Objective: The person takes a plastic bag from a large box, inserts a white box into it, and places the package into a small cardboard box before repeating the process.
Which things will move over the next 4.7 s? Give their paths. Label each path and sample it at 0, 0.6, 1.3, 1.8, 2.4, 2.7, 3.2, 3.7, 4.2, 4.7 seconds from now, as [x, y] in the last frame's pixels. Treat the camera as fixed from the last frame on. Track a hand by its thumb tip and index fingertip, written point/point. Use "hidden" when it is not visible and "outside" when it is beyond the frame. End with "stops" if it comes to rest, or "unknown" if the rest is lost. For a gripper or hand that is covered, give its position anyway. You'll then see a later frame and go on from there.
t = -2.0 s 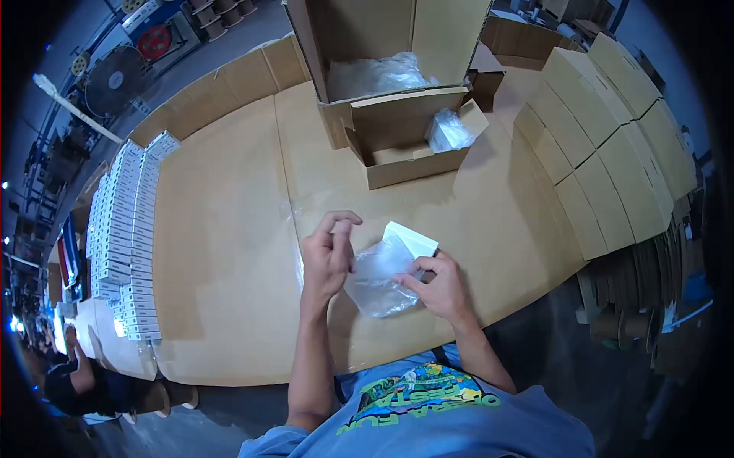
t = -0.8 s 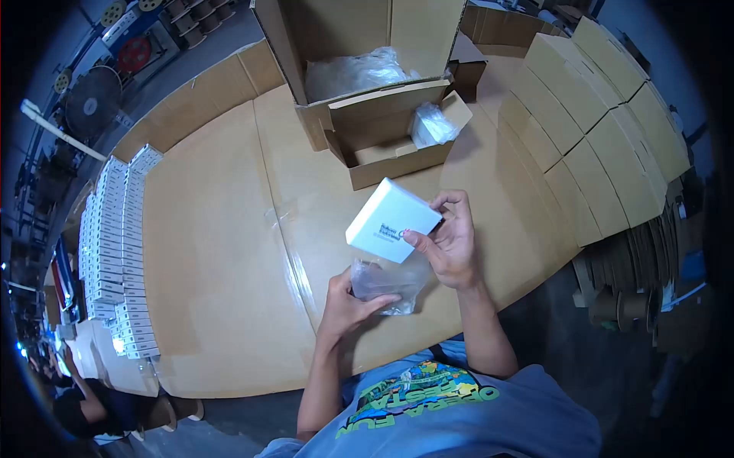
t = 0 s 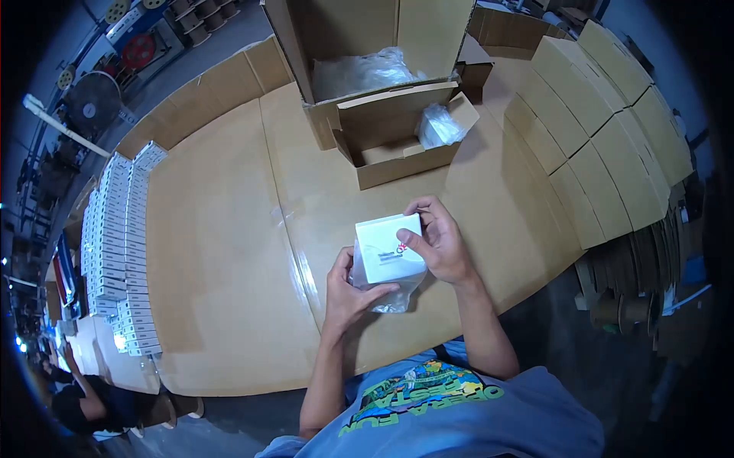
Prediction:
small white box with logo: [391, 248] [358, 245] [373, 250] [376, 252] [378, 254] [377, 256] [382, 263] [449, 136] [434, 124] [437, 129]
clear plastic bag: [387, 282] [369, 274] [373, 253] [373, 250] [372, 255] [374, 251] [382, 264] [445, 134] [432, 121] [436, 127]
left hand: [398, 285]/[371, 252] [331, 250]/[347, 243] [331, 249]/[332, 247] [339, 250]/[332, 235] [351, 247]/[359, 246] [351, 244]/[359, 244] [370, 261]/[369, 244] [318, 264]/[323, 254] [235, 247]/[242, 241] [187, 211]/[189, 207]
right hand: [401, 232]/[407, 213] [397, 253]/[399, 232] [405, 243]/[405, 239] [384, 258]/[386, 232] [415, 236]/[412, 231] [396, 264]/[385, 249] [403, 265]/[394, 243] [465, 145]/[468, 131] [445, 138]/[447, 123] [440, 134]/[442, 129]

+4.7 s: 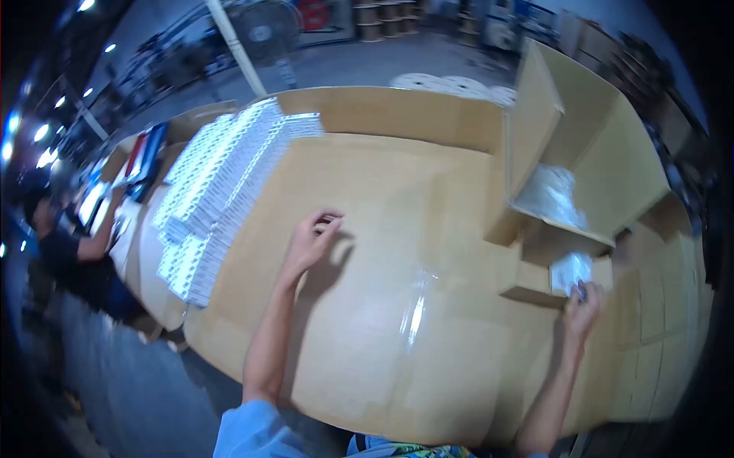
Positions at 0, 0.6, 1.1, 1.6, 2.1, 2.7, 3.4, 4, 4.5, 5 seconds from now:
small white box with logo: hidden [313, 122] [310, 120] [382, 261] [536, 342] [557, 332] [570, 340] [512, 345] [488, 358] [487, 359]
clear plastic bag: hidden hidden hidden hidden hidden [556, 192] [595, 160] [475, 347] [454, 384] [458, 395]
left hand: [338, 221]/[338, 217] [309, 134]/[306, 114] [301, 131]/[297, 120] [371, 289]/[363, 280] [545, 333]/[556, 307] [550, 205]/[550, 196] [593, 158]/[587, 155] [456, 363]/[452, 355] [428, 381]/[424, 370] [454, 380]/[461, 371]
right hand: [577, 289]/[580, 284] [550, 292]/[571, 270] [549, 300]/[575, 274] [491, 348]/[522, 305] [534, 359]/[533, 345] [552, 357]/[551, 346] [558, 371]/[561, 353] [491, 370]/[489, 365] [469, 380]/[470, 375] [460, 386]/[472, 380]

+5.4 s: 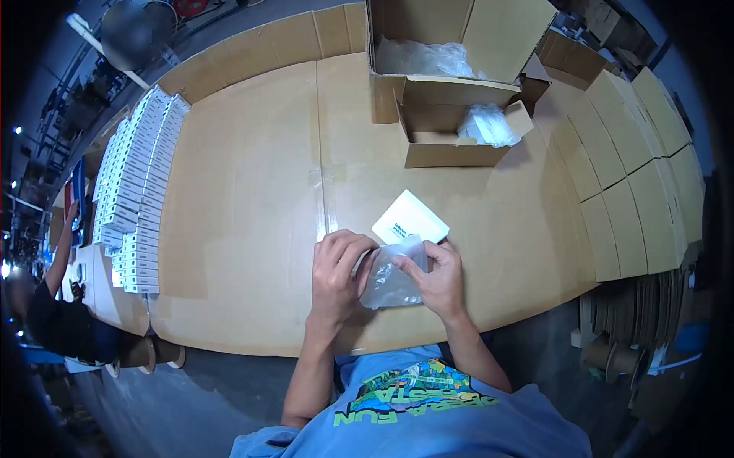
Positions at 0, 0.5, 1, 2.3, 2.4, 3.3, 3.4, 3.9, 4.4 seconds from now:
small white box with logo: [411, 226] [412, 228] [411, 237] [378, 239] [369, 236] [375, 248] [376, 248] [382, 235] [377, 246]
clear plastic bag: [393, 273] [396, 271] [376, 271] [392, 275] [388, 274] [379, 271] [378, 269] [379, 265] [378, 244]
left hand: [373, 252]/[371, 245] [375, 254]/[373, 250] [355, 246]/[339, 229] [405, 292]/[389, 259] [403, 290]/[387, 258] [344, 248]/[360, 234] [340, 247]/[354, 228] [350, 245]/[349, 240] [340, 240]/[343, 238]
right hand: [393, 261]/[405, 255] [394, 260]/[409, 255] [398, 274]/[406, 267] [398, 239]/[382, 198] [388, 232]/[379, 196] [407, 246]/[406, 241] [407, 245]/[406, 240] [410, 240]/[410, 239] [416, 231]/[412, 227]

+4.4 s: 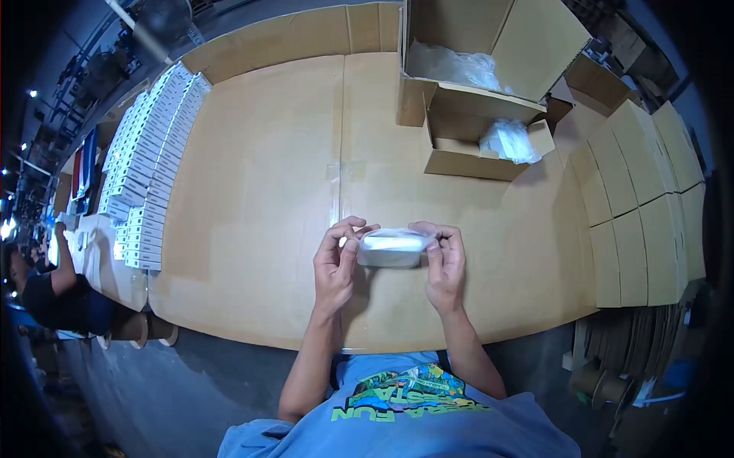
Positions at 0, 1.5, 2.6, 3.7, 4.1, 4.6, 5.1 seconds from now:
small white box with logo: [391, 248] [403, 257] [511, 127] [498, 138] stops
clear plastic bag: [392, 246] [401, 252] [512, 129] [498, 137] stops
small white box with logo: hidden hidden hidden [120, 199] [121, 199] [134, 211] [455, 204]
left hand: [354, 238]/[358, 236] [369, 238]/[387, 235] [317, 243]/[323, 240] [127, 223]/[112, 202] [123, 212]/[113, 195] [142, 231]/[133, 222] [437, 229]/[454, 204]
right hand: [432, 238]/[428, 234] [418, 267]/[411, 245] [524, 151]/[531, 140] [492, 149]/[501, 135] [500, 155]/[512, 139] [501, 187]/[512, 161] [460, 225]/[454, 202]

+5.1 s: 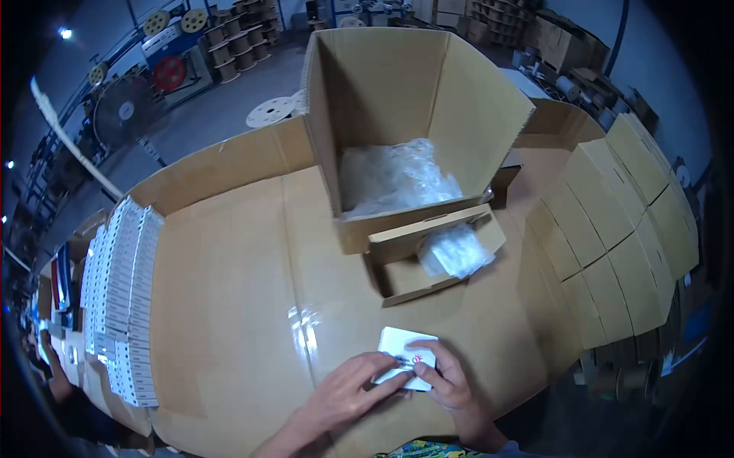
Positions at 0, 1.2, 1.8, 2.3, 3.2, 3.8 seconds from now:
small white box with logo: [406, 357] [499, 298] [472, 301] [425, 364] [414, 374] [420, 377]
clear plastic bag: hidden [403, 123] [412, 358] [378, 379] [386, 399] [388, 407]
left hand: [391, 387]/[401, 370] [398, 100]/[398, 102] [387, 312]/[397, 301] [352, 386]/[340, 361] [372, 398]/[366, 392] [374, 400]/[353, 381]
right hand: [416, 368]/[408, 346] [496, 332]/[492, 319] [442, 362]/[450, 324] [410, 385]/[409, 386] [399, 400]/[403, 397] [399, 407]/[414, 406]

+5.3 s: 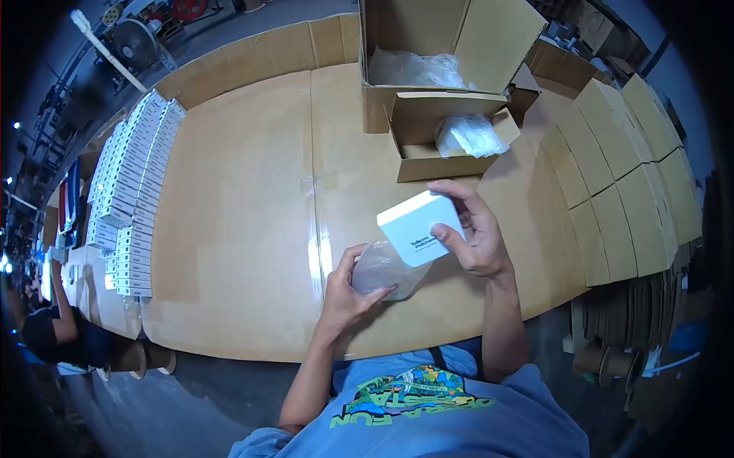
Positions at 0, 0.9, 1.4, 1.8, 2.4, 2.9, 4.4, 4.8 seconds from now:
small white box with logo: [421, 228] [392, 237] [380, 236] [387, 255] [392, 259] [391, 252] [448, 125] [439, 125]
clear plastic bag: [388, 271] [390, 275] [384, 269] [385, 252] [388, 258] [387, 250] [444, 123] [436, 122]
left hand: [396, 287]/[375, 249] [384, 278]/[376, 252] [348, 249]/[365, 245] [343, 250]/[357, 227] [371, 255]/[376, 244] [357, 242]/[369, 243] [263, 237]/[264, 223] [187, 219]/[186, 212]
right hand: [430, 232]/[427, 192] [404, 216]/[414, 209] [415, 252]/[416, 236] [423, 248]/[424, 238] [409, 264]/[403, 251] [415, 264]/[411, 251] [463, 153]/[468, 151] [458, 149]/[460, 147]

